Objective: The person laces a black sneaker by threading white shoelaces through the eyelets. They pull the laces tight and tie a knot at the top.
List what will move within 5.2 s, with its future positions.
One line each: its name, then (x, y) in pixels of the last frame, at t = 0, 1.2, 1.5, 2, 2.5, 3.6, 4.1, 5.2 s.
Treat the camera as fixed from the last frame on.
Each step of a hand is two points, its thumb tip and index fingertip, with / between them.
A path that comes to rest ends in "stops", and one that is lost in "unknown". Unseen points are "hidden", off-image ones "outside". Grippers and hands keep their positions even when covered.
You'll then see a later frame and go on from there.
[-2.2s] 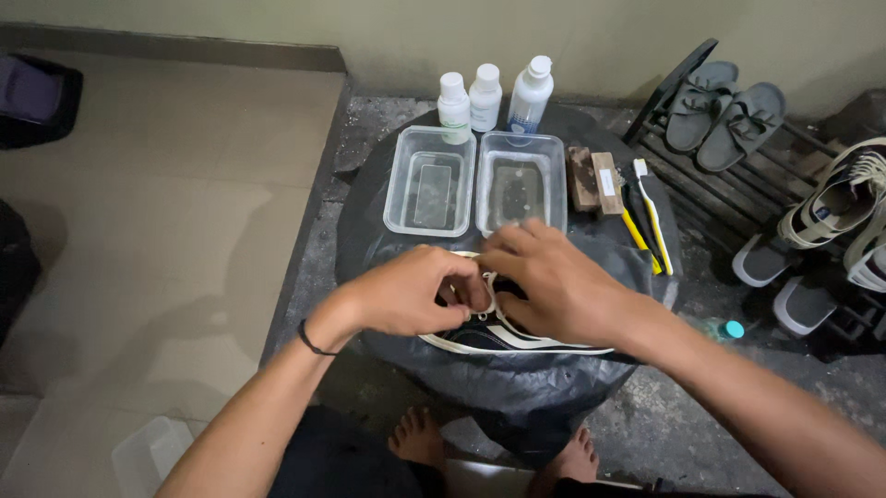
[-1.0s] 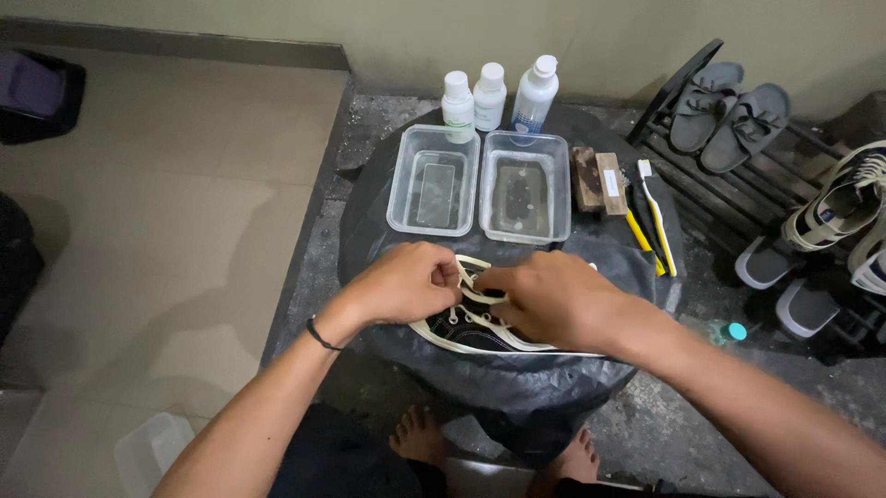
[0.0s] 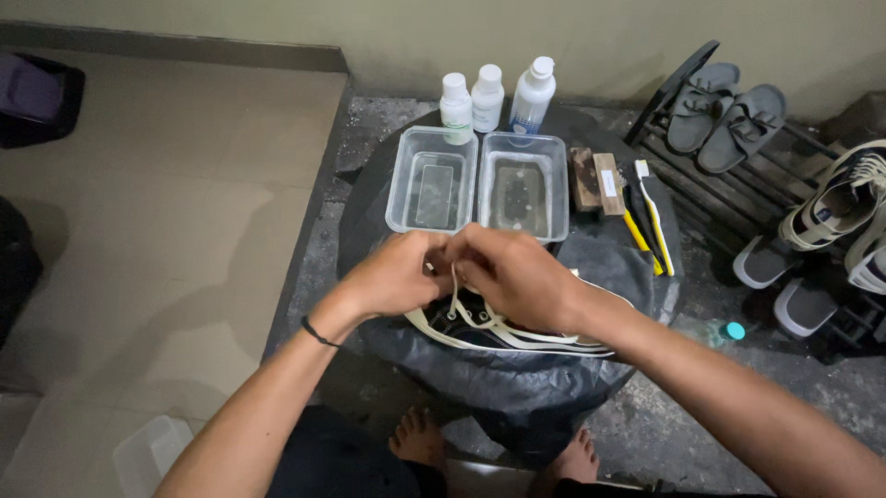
black sneaker with white sole: (512, 321) (510, 319) (513, 316) (511, 319) (513, 312) (514, 324) (518, 310) (522, 304)
white shoelace: (460, 293) (460, 286) (469, 270) (472, 275) (470, 263) (465, 305) (541, 243) (463, 297)
left hand: (457, 284)/(457, 277) (450, 288)/(456, 278) (456, 276)/(458, 272) (468, 228)/(467, 226) (462, 275)/(474, 255) (440, 272)/(449, 262) (452, 315)/(462, 297) (440, 323)/(436, 330)
right hand: (461, 266)/(453, 258) (463, 264)/(469, 267) (466, 227)/(458, 232) (465, 276)/(456, 268) (485, 205)/(471, 209) (480, 257)/(472, 257) (540, 220)/(534, 212) (469, 332)/(465, 320)

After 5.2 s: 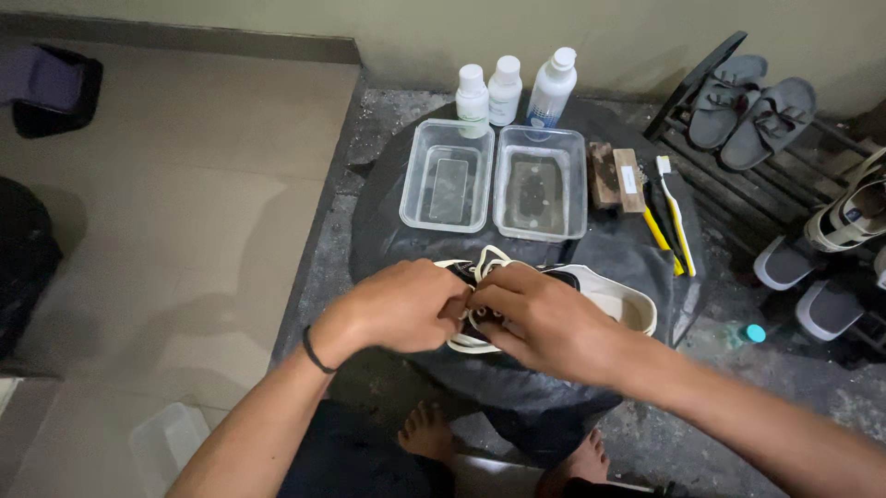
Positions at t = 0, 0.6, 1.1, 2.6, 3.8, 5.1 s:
black sneaker with white sole: (540, 302) (522, 322) (533, 309) stops
white shoelace: (479, 293) (499, 298) (562, 265) (540, 275) (531, 284) (588, 266)
left hand: (456, 319)/(451, 326) (469, 256)/(472, 284) (472, 288)/(482, 302) (491, 332)/(494, 333) (482, 348)/(483, 350) (474, 317)/(463, 303)
right hand: (485, 329)/(481, 317) (508, 276)/(490, 282) (600, 177)/(584, 203) (539, 222)/(525, 264) (520, 274)/(530, 318) (609, 197)/(577, 223)

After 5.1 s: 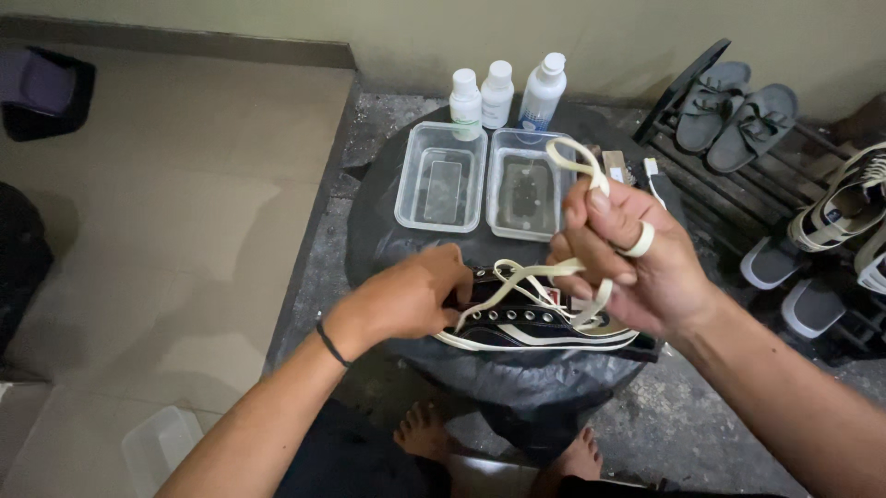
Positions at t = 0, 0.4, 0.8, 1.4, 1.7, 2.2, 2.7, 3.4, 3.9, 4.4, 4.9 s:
white shoelace: (574, 260) (563, 252) (564, 255) (522, 265) (525, 251) (544, 237) (529, 253) (533, 244) (576, 261) (570, 287) (536, 302)
left hand: (467, 315)/(456, 301) (520, 300)/(518, 275) (507, 296)/(501, 293) (495, 262)/(490, 263) (493, 210)/(490, 215) (567, 128)/(563, 111) (596, 99)/(597, 89) (502, 138)/(511, 131) (561, 233)/(573, 200) (577, 267)/(573, 269) (542, 250)/(540, 259)
right hand: (593, 194)/(564, 219) (557, 233)/(536, 254) (572, 252)/(541, 244) (594, 277)/(569, 275) (577, 276)/(582, 275) (568, 250)/(569, 265) (530, 269)/(537, 265) (548, 260)/(539, 258) (595, 202)/(593, 172) (591, 227)/(583, 211) (558, 260)/(541, 228)

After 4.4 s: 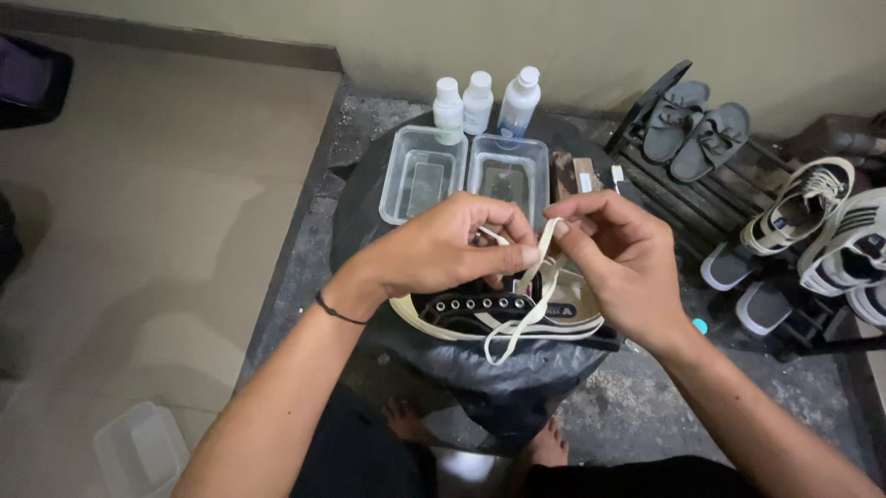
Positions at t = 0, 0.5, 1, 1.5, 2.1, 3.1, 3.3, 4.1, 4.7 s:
white shoelace: (537, 277) (507, 289) (486, 290) (530, 278) (539, 276) (529, 261) (530, 269) (537, 269) (519, 229)
left hand: (542, 258)/(539, 260) (513, 243)/(511, 252) (490, 227)/(490, 239) (518, 239)/(512, 221) (513, 218)/(517, 204) (516, 232)/(520, 221) (514, 234)/(522, 224) (519, 236)/(532, 221) (454, 162)/(470, 175)
right hand: (557, 226)/(550, 211) (526, 253)/(512, 224) (482, 267)/(468, 239) (548, 227)/(555, 217) (540, 210)/(533, 207) (514, 228)/(516, 229) (508, 239)/(512, 238) (505, 235)/(519, 238) (529, 244)/(515, 262)

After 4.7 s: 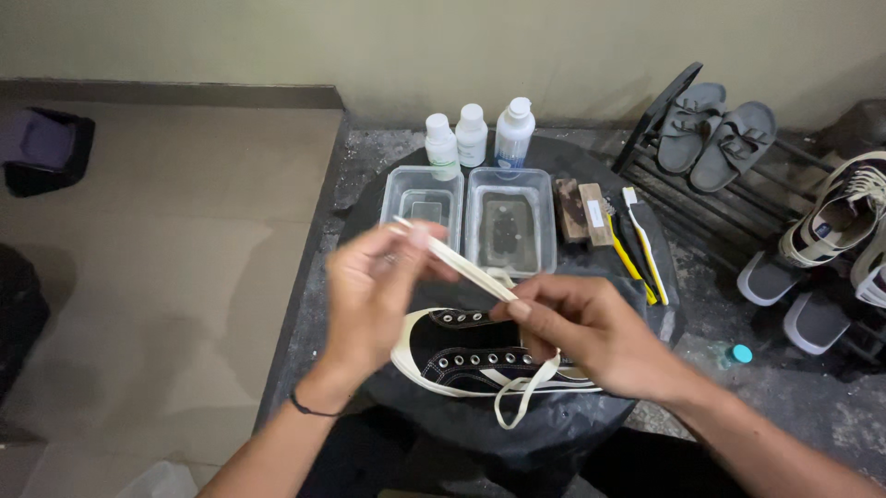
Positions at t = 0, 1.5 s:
white shoelace: (501, 293) (473, 245)
left hand: (420, 227)/(443, 236) (335, 222)/(354, 248)
right hand: (515, 310)/(502, 330) (587, 275)/(590, 315)

